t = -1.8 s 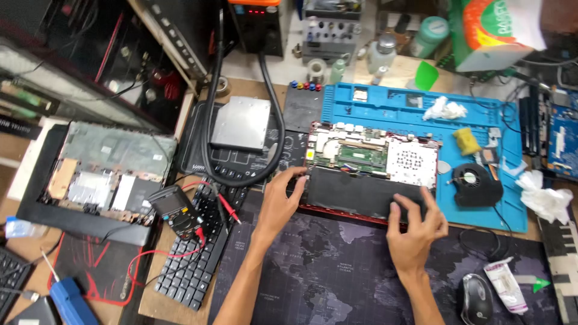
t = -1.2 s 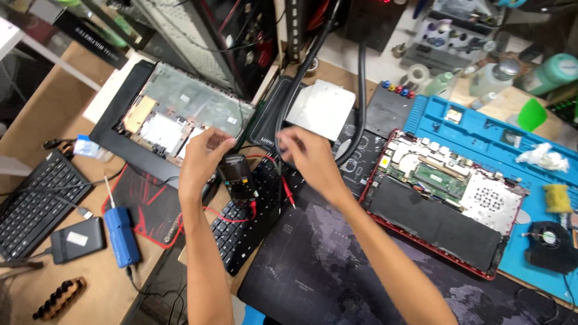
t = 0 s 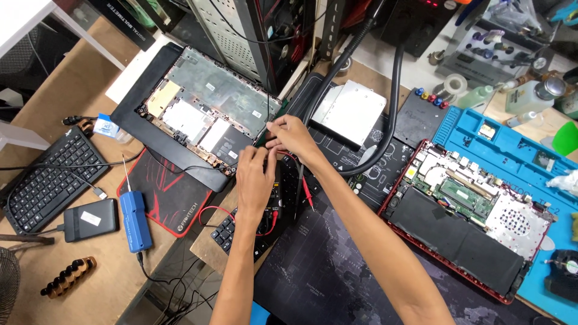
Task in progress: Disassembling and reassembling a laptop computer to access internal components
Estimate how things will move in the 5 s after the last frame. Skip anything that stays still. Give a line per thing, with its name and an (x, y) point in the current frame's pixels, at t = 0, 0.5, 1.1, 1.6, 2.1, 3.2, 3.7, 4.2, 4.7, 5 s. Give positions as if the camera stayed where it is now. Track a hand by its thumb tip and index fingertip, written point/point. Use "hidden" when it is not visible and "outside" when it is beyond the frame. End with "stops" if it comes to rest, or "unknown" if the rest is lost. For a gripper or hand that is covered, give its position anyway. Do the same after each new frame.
black laptop bottom cover: (210, 110) (210, 107) (326, 171) (465, 254) (502, 272) (462, 254) stops
black rectangular access panel: hidden hidden hidden hidden (485, 239) (457, 230) (464, 235) (463, 233) (467, 235) (467, 236)
thin black cable: (256, 144) (249, 145) (206, 128) (235, 151) stops
left hand: (274, 150)/(271, 159) (249, 143)/(244, 146) (204, 131)/(204, 136) (389, 228)/(414, 237) (421, 217)/(416, 212) (406, 211)/(402, 188) (400, 211)/(399, 186) (402, 207)/(403, 187) (404, 207)/(403, 186) (414, 208)/(412, 186)
right hand: (268, 124)/(272, 126) (259, 127)/(265, 128) (403, 174)/(408, 160) (531, 262)/(521, 245) outside (490, 243)/(536, 236) (482, 245)/(522, 234) (453, 257)/(509, 223) stops

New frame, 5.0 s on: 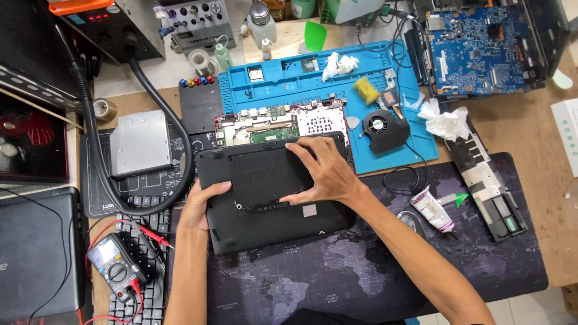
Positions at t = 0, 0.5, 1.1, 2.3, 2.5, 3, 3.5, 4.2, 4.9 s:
black laptop bottom cover: (275, 194) (278, 200) (282, 200) (286, 196) (288, 197) (282, 193) (283, 192) (278, 180) (285, 151)
black rectangular access panel: (271, 177) (270, 172) (284, 168) (286, 167) (284, 168) (388, 108) (397, 116) (400, 121) (400, 121)
left hand: (231, 185)/(224, 166) (272, 197)/(239, 143) (280, 198)/(271, 147) (281, 186)/(275, 145) (281, 190)/(260, 137) (231, 181)/(206, 157) (227, 210)/(208, 190) (215, 198)/(196, 180) (227, 169)/(212, 154)
right hand: (283, 198)/(286, 145) (279, 198)/(282, 145) (304, 159)/(294, 137) (300, 159)/(317, 147) (299, 155)/(318, 147) (408, 112)/(425, 122) (392, 143)/(422, 126) (346, 180)/(353, 160) (349, 144)/(353, 132)

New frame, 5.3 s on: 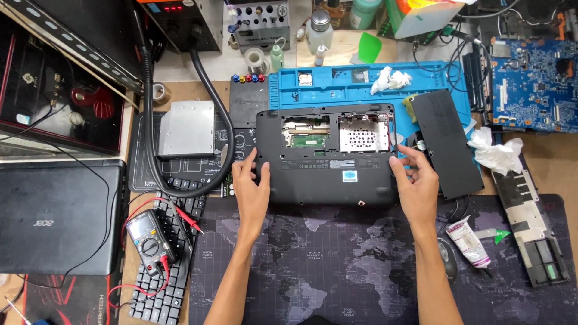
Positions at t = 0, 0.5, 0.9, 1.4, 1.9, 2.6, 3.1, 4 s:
black laptop bottom cover: (326, 156) (326, 158) (325, 158) (321, 161) (328, 173) (338, 178) (342, 183) (363, 184)
red laptop body: (326, 138) (326, 138) (327, 140) (324, 142) (330, 157) (337, 171) (344, 177) (376, 176)
left hand: (265, 167)/(255, 152) (264, 166)/(257, 151) (265, 165)/(257, 151) (262, 150)/(264, 146) (259, 174)/(256, 158) (255, 180)/(249, 164) (339, 198)/(329, 166) (379, 195)/(349, 173)
right hand: (394, 160)/(400, 147) (393, 164)/(396, 152) (388, 167)/(395, 158) (389, 167)/(394, 157) (415, 165)/(408, 156) (420, 186)/(433, 161) (419, 187)/(418, 166) (406, 191)/(427, 176)

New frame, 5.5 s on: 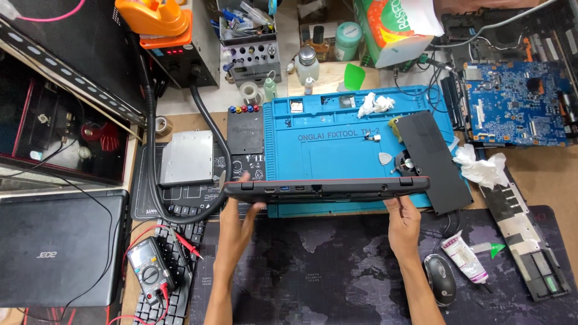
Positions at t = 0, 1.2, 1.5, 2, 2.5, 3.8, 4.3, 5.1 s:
black laptop bottom cover: (327, 191) (314, 210) (313, 210) (322, 178) (333, 161) (319, 158) (320, 163) (314, 206)
red laptop body: (327, 182) (305, 192) (306, 189) (321, 194) (334, 171) (307, 166) (308, 175) (307, 189)
left hand: (261, 203)/(243, 172) (253, 232)/(244, 248) (252, 232)/(238, 205) (271, 202)/(236, 172) (343, 175)/(331, 151) (239, 170)/(241, 155) (233, 176)/(243, 162) (241, 247)/(245, 221)
right hand: (391, 201)/(393, 183) (383, 219)/(374, 223) (379, 231)/(383, 214) (387, 192)/(400, 170) (388, 168)/(398, 153) (388, 165)/(400, 153) (394, 176)/(393, 160) (380, 209)/(383, 198)

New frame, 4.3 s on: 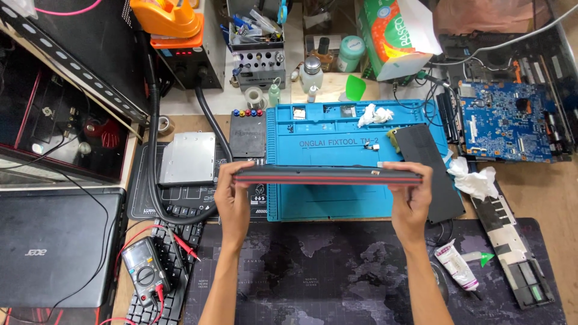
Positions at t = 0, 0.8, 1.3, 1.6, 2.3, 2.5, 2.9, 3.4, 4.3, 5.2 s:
black laptop bottom cover: (327, 170) (316, 212) (322, 201) (321, 202) (314, 210) (308, 208) (310, 202) (316, 200) stops
red laptop body: (327, 180) (316, 194) (325, 183) (321, 182) stops
thin precision screwdriver: hidden hidden hidden hidden (236, 75) (233, 73) (290, 121) (365, 187) (365, 191) (354, 177)
left hand: (242, 178)/(252, 164) (244, 249)/(249, 223) (267, 227)/(265, 209) (267, 220)/(261, 204) (249, 170)/(257, 160) (250, 169)/(258, 160) (251, 170)/(259, 161) (263, 162)/(266, 157) (283, 128)/(285, 129) (299, 187)/(303, 182)
right hand: (400, 185)/(399, 170) (380, 217)/(383, 207) (379, 210)/(386, 195) (367, 212)/(382, 192) (243, 113)/(227, 82) (238, 99)/(225, 73) (273, 112)/(275, 88) (370, 171)/(374, 156) (366, 172)/(365, 160) (375, 174)/(378, 169)

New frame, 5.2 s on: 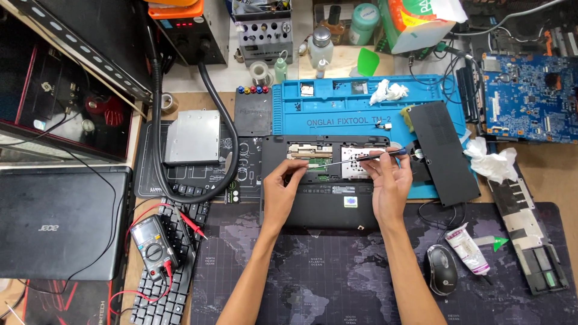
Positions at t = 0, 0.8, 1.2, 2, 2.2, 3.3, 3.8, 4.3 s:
thin precision screwdriver: (363, 158) (360, 159) (360, 160) (332, 152) (280, 168) (249, 167) (246, 169) (253, 164)
left hand: (305, 168)/(309, 163) (305, 168)/(312, 164) (308, 170)/(316, 166) (250, 169)/(256, 152) (250, 170)/(257, 153) (257, 166)/(262, 155) (261, 170)/(265, 158) (260, 169)/(265, 159)
right hand: (386, 155)/(389, 150) (385, 155)/(388, 149) (382, 156)/(388, 152) (334, 153)/(364, 137) (289, 165)/(298, 150) (252, 174)/(248, 165) (252, 176)/(252, 170) (257, 166)/(253, 158)

